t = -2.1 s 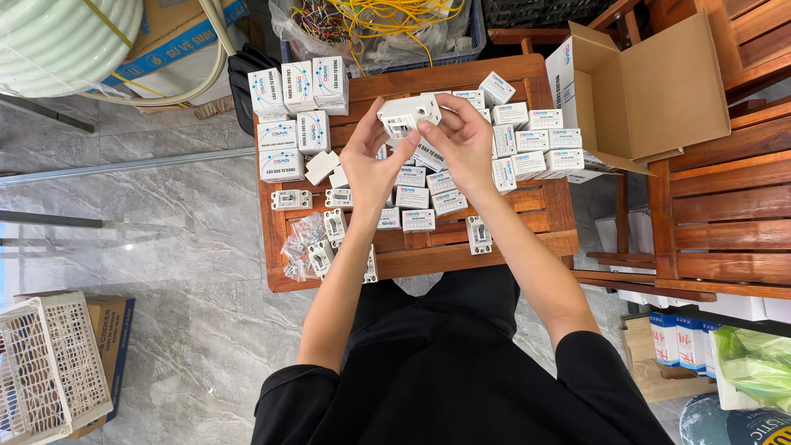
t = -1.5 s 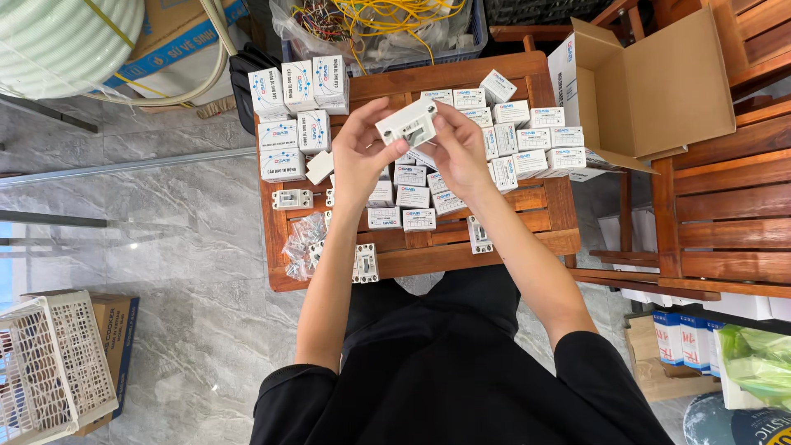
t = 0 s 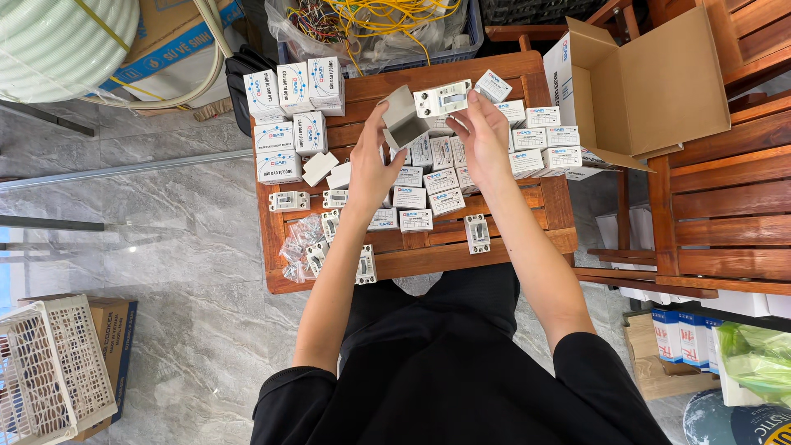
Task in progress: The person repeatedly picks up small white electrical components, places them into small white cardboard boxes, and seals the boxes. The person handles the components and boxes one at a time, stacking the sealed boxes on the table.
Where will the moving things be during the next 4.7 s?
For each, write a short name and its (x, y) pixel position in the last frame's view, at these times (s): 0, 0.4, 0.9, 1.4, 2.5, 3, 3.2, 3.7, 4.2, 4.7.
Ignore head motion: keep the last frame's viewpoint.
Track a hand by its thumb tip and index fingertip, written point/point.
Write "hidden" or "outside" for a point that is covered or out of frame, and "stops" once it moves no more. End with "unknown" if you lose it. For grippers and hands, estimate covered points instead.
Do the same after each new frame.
white circuit breaker: (442, 99) (418, 114) (412, 121) stops
small clear bag of screws: hidden hidden hidden hidden (301, 220) (307, 201) (309, 208) (322, 186) (387, 146) (388, 143)
left hand: (402, 152)/(384, 102) (402, 152)/(378, 99) (405, 152)/(381, 100) (398, 148)/(376, 104) (309, 223)/(309, 217) (308, 198)/(301, 183) (309, 203)/(301, 187) (326, 187)/(313, 188) (389, 153)/(378, 143) (389, 153)/(377, 131)
right hand: (473, 95)/(458, 95) (422, 111)/(434, 95) (407, 122)/(415, 104) (399, 148)/(420, 101) (404, 150)/(423, 131) (402, 151)/(422, 132) (405, 152)/(423, 133) (416, 137)/(438, 91) (393, 152)/(398, 139) (400, 147)/(399, 143)

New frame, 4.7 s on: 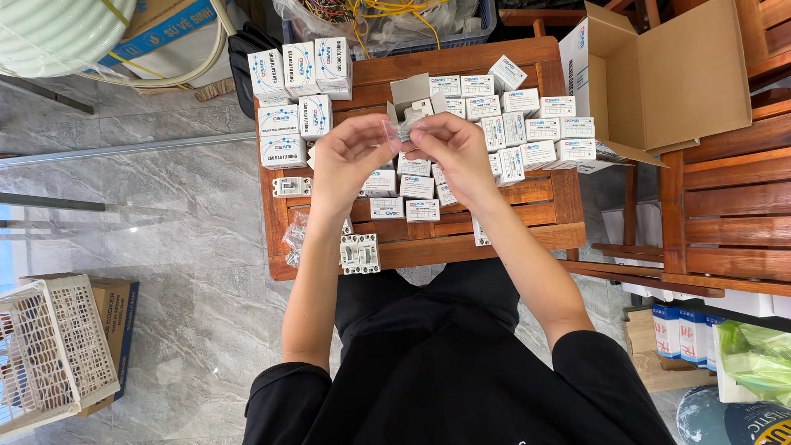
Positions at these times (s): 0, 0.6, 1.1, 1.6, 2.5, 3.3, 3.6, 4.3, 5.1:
small clear bag of screws: (399, 130) (412, 144) (419, 98) hidden hidden hidden hidden hidden hidden
left hand: (401, 140)/(389, 116) (409, 149)/(407, 133) (404, 126)/(398, 98) (411, 133)/(387, 96) (407, 127)/(409, 107) (404, 125)/(401, 106) (406, 126)/(394, 113) (400, 123)/(408, 116) (400, 126)/(400, 115)
right hand: (412, 135)/(411, 130) (412, 145)/(414, 135) (417, 102)/(414, 92) (404, 107)/(405, 100) (445, 89)/(442, 83) (424, 114)/(421, 97) (427, 117)/(423, 104) (427, 118)/(421, 113) (424, 126)/(423, 107)

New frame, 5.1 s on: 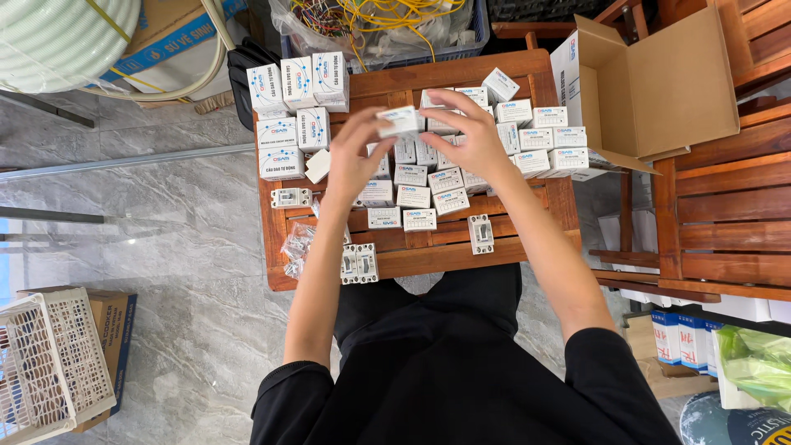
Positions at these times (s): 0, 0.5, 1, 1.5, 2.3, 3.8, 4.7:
small white cardboard box: (399, 121) (395, 79) (403, 97) stops
small white cardboard box: (329, 74) (329, 74) (329, 74) (329, 74) (329, 74) (329, 74) (397, 108)
left hand: (393, 135)/(393, 124) (386, 89)/(388, 61) (362, 116)/(364, 103) (281, 184)/(281, 179) (318, 212)/(316, 206) (293, 150)/(286, 145) (369, 138)/(378, 103)
right hand: (417, 135)/(416, 117) (431, 131)/(430, 108) (430, 129)/(427, 116) (431, 129)/(430, 117) (429, 131)/(428, 120) (429, 127)/(427, 119) (444, 124)/(453, 85)

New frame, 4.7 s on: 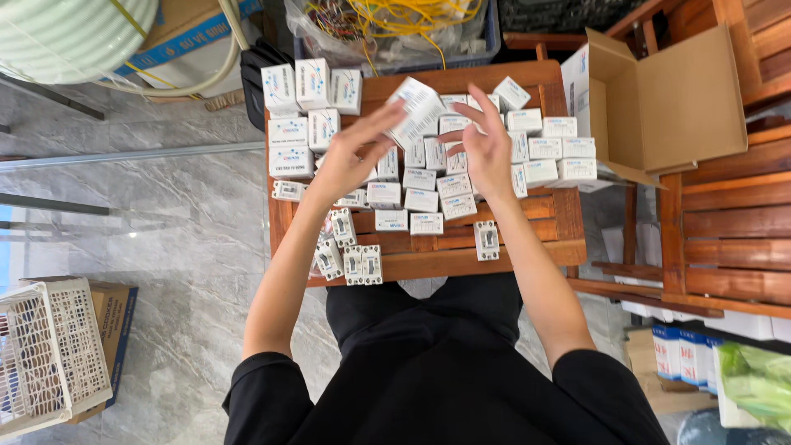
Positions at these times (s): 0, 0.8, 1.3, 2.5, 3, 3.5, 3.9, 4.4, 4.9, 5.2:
small white cardboard box: (414, 111) (428, 138) (421, 135) (428, 137) (426, 138) (429, 139) (426, 156) stops
white circuit breaker: (486, 240) (486, 240) (486, 240) (486, 240) (486, 240) (486, 240) (486, 240) (485, 237) (447, 151) (422, 126)
left hand: (385, 139)/(396, 106) (398, 154)/(400, 122) (396, 131)/(401, 99) (433, 147)/(411, 103) (403, 139)/(404, 107) (416, 151)/(410, 120) (412, 177)/(419, 140) (396, 176)/(406, 151) (442, 158)/(428, 127) (416, 130)/(407, 110)
right hand: (461, 128)/(471, 91) (446, 128)/(438, 106) (449, 129)/(434, 111) (430, 140)/(437, 113) (450, 127)/(442, 129) (459, 128)/(450, 131) (478, 178)/(484, 174) (478, 253)/(488, 222) (444, 170)/(449, 136) (421, 145)/(433, 110)

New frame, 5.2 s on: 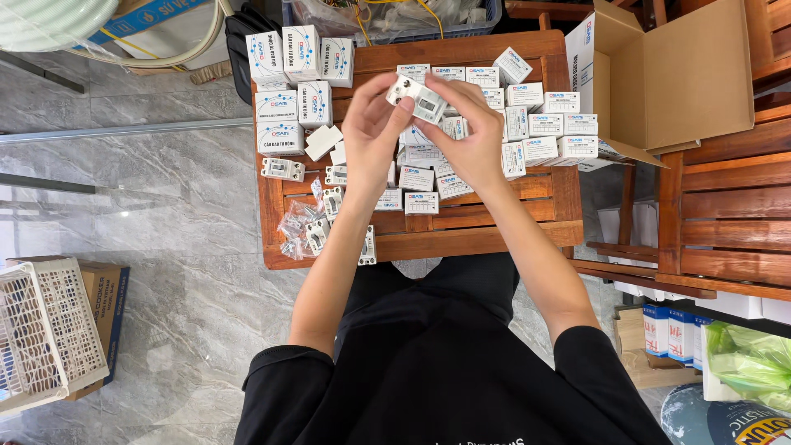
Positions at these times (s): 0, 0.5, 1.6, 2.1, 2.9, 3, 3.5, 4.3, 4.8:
small white cardboard box: (418, 132) (418, 132) (418, 132) (418, 132) (423, 113) (424, 114) (417, 125) (429, 121) (428, 112)
white circuit breaker: (417, 99) (407, 92) (423, 93) (429, 91) (490, 70) (493, 70) (442, 111) (436, 122) (435, 110)
left hand: (410, 104)/(400, 82) (399, 104)/(381, 75) (420, 107)/(407, 66) (407, 105)/(384, 52) (400, 100)/(387, 115) (392, 103)/(407, 106) (407, 114)/(428, 81) (403, 105)/(420, 75) (304, 171)/(309, 171)
right hand: (415, 121)/(429, 82) (427, 103)/(441, 62) (434, 103)/(420, 93) (441, 101)/(427, 73) (495, 83)/(508, 41) (496, 82)/(514, 36) (435, 127)/(437, 89) (430, 145)/(424, 125) (427, 135)/(446, 84)

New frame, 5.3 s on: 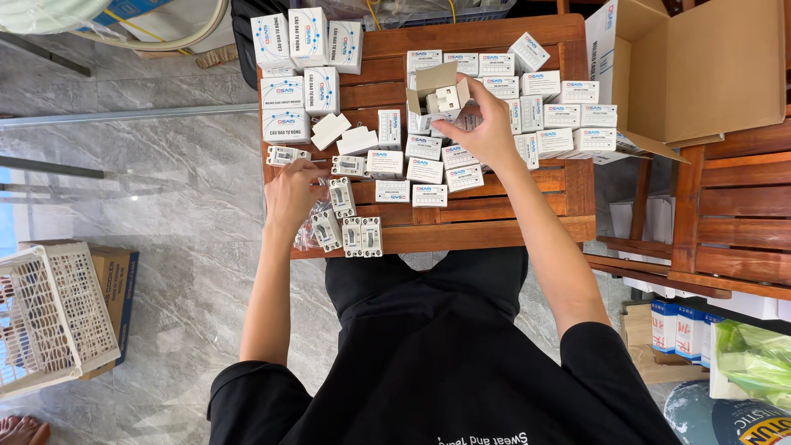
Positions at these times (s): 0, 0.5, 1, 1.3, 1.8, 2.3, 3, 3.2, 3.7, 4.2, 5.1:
small clear bag of screws: (316, 185) (325, 132) (421, 108) (424, 95) (424, 95) hidden hidden hidden hidden hidden hidden
left hand: (320, 192)/(326, 177) (331, 135)/(331, 129) (427, 99)/(427, 98) (417, 95)/(417, 92) (424, 103)/(422, 90) (424, 102)/(404, 89) (443, 115)/(431, 100) (435, 113)/(431, 100) (422, 108)/(413, 89) (426, 116)/(431, 105) (425, 108)/(441, 99)
right hand: (436, 124)/(453, 78) (434, 126)/(451, 81) (436, 124)/(452, 83) (434, 123)/(451, 81) (434, 125)/(453, 84) (433, 125)/(452, 83) (462, 105)/(450, 104) (466, 64)/(468, 38) (447, 107)/(443, 98) stops

